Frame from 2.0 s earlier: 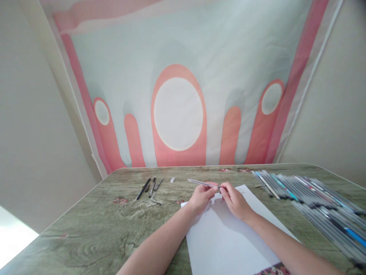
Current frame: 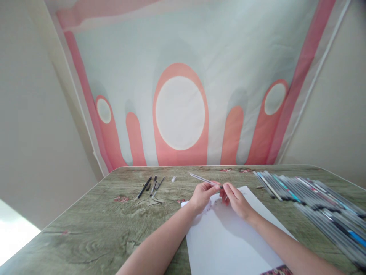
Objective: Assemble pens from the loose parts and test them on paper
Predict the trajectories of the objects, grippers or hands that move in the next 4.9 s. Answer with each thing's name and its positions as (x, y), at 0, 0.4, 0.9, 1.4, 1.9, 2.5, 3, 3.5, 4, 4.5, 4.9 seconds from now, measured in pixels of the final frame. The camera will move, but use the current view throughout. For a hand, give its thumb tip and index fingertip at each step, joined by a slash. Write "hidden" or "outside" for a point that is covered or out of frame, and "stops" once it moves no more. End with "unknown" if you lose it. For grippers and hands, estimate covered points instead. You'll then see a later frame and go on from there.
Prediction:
clear gel pen with dark end plug: (206, 181) (206, 180) (205, 180) (206, 179) (223, 181) (242, 181) (237, 187) stops
left hand: (219, 188)/(223, 188) (219, 188)/(222, 187) (219, 188)/(222, 188) (219, 188)/(223, 187) (224, 187)/(226, 198) (225, 202)/(221, 204) (235, 214)/(226, 211) stops
right hand: (225, 187)/(223, 195) (224, 188)/(222, 195) (222, 187)/(221, 195) (223, 186)/(222, 195) (228, 187)/(223, 175) (231, 182)/(232, 185) (228, 190)/(229, 192) stops

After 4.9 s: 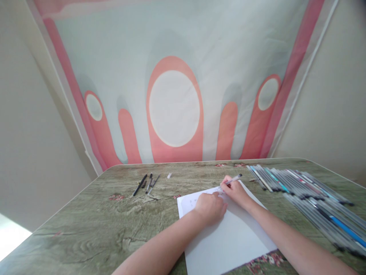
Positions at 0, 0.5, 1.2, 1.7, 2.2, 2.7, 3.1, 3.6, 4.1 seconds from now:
clear gel pen with dark end plug: (230, 181) (231, 182) (231, 182) (232, 180) (231, 180) (232, 180) (233, 180) (221, 192) (221, 192)
left hand: (227, 206)/(219, 205) (227, 205)/(219, 205) (214, 191)/(210, 191) (166, 176)/(166, 177) (168, 180)/(165, 182) (176, 175)/(174, 178) (204, 176)/(203, 179) stops
right hand: (222, 185)/(223, 188) (222, 185)/(224, 188) (224, 181)/(225, 185) (223, 181)/(223, 182) (223, 181)/(223, 183) (222, 181)/(223, 183) (225, 178)/(224, 181) (219, 192)/(211, 184) (218, 193)/(210, 185)

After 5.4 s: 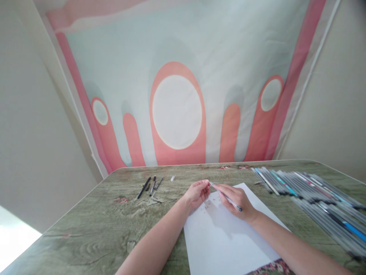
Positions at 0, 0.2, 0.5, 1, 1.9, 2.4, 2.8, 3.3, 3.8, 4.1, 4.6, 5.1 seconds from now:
clear gel pen with dark end plug: (225, 196) (226, 196) (226, 197) (226, 197) (224, 195) (224, 195) (224, 191) (227, 181) (225, 181) (225, 181) (226, 182) (220, 181)
small translucent pen cap: (173, 179) (173, 179) (173, 179) (173, 179) hidden hidden (180, 176) (206, 180) (206, 181) (208, 181) (209, 182) (207, 179)
left hand: (208, 182)/(208, 184) (208, 182)/(208, 184) (208, 182)/(208, 185) (208, 183)/(209, 186) (177, 177)/(175, 174) (175, 178)/(171, 178) (181, 176)/(179, 177) (206, 182)/(206, 180) (207, 181)/(207, 180) (207, 182)/(208, 180) (208, 182)/(209, 181) (206, 180)/(207, 178)
right hand: (223, 196)/(214, 187) (223, 196)/(214, 188) (223, 197)/(214, 189) (222, 197)/(214, 189) (222, 196)/(214, 188) (222, 196)/(214, 188) (222, 192)/(217, 188) (229, 180)/(224, 180) stops

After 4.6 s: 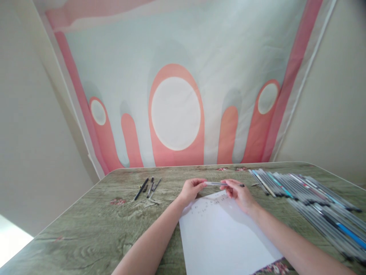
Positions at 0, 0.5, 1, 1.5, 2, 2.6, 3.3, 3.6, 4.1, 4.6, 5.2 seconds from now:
clear gel pen with dark end plug: (224, 184) (219, 183) (214, 187) (214, 187) (215, 187) (212, 187) (251, 191) (282, 209) (302, 218) stops
small translucent pen cap: (207, 183) (205, 181) (201, 176) (202, 174) (203, 175) (200, 176) (242, 177) (268, 194) (285, 198) stops
left hand: (207, 184)/(207, 183) (204, 181)/(205, 179) (200, 175)/(201, 172) (202, 185)/(203, 170) (200, 186)/(204, 170) (202, 177)/(200, 171) (198, 177)/(197, 174) (200, 178)/(199, 175) stops
right hand: (228, 182)/(223, 182) (229, 180)/(223, 182) (219, 191)/(217, 199) (219, 194)/(221, 201) (219, 196)/(221, 202) (219, 192)/(217, 196) (258, 197)/(262, 204) (292, 221)/(300, 229) (308, 225)/(316, 232) (309, 223)/(315, 230) (306, 222)/(315, 229)

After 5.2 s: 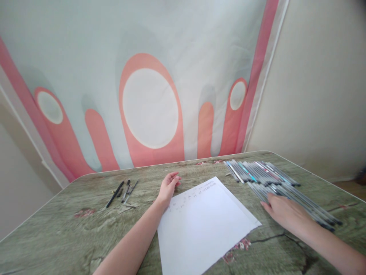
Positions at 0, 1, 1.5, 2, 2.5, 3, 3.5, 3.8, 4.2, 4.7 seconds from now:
clear pen barrel with black grip: (126, 191) (126, 191) (126, 191) (124, 193) (121, 189) (183, 184) (196, 193) stops
thin ink refill: (132, 191) (132, 191) (132, 191) (132, 191) (132, 191) (132, 191) (132, 191) (132, 191) (131, 193) (153, 176)
left hand: (178, 177)/(178, 174) (157, 181)/(156, 179) (125, 179)/(121, 183) (123, 201)/(124, 197) (122, 195)/(122, 194) (178, 195)/(181, 192) (180, 196)/(177, 196) (132, 194)/(131, 190) (125, 204)/(125, 201) (145, 192)/(146, 192)
right hand: (265, 202)/(271, 207) (194, 214)/(196, 218) (185, 224)/(188, 230) (184, 225)/(187, 231) (184, 226)/(188, 231) (190, 200)/(189, 199) (197, 190)/(195, 194) (196, 190)/(194, 194) (196, 191)/(195, 195) (196, 191)/(195, 197)

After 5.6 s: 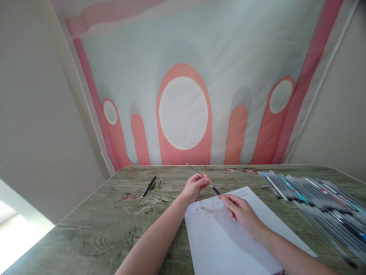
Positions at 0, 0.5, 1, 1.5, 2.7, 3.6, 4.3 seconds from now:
thin ink refill: (199, 173) (200, 173) (202, 173) (202, 173) (227, 196) stops
left hand: (207, 180)/(206, 179) (209, 181)/(208, 179) (208, 181)/(208, 178) (210, 183)/(210, 180) (226, 185)/(225, 176) (159, 182)/(162, 179) (165, 180)/(166, 180)
right hand: (225, 198)/(219, 199) (226, 197)/(220, 197) (226, 197)/(220, 197) (225, 197)/(220, 198) (231, 194)/(222, 200) stops

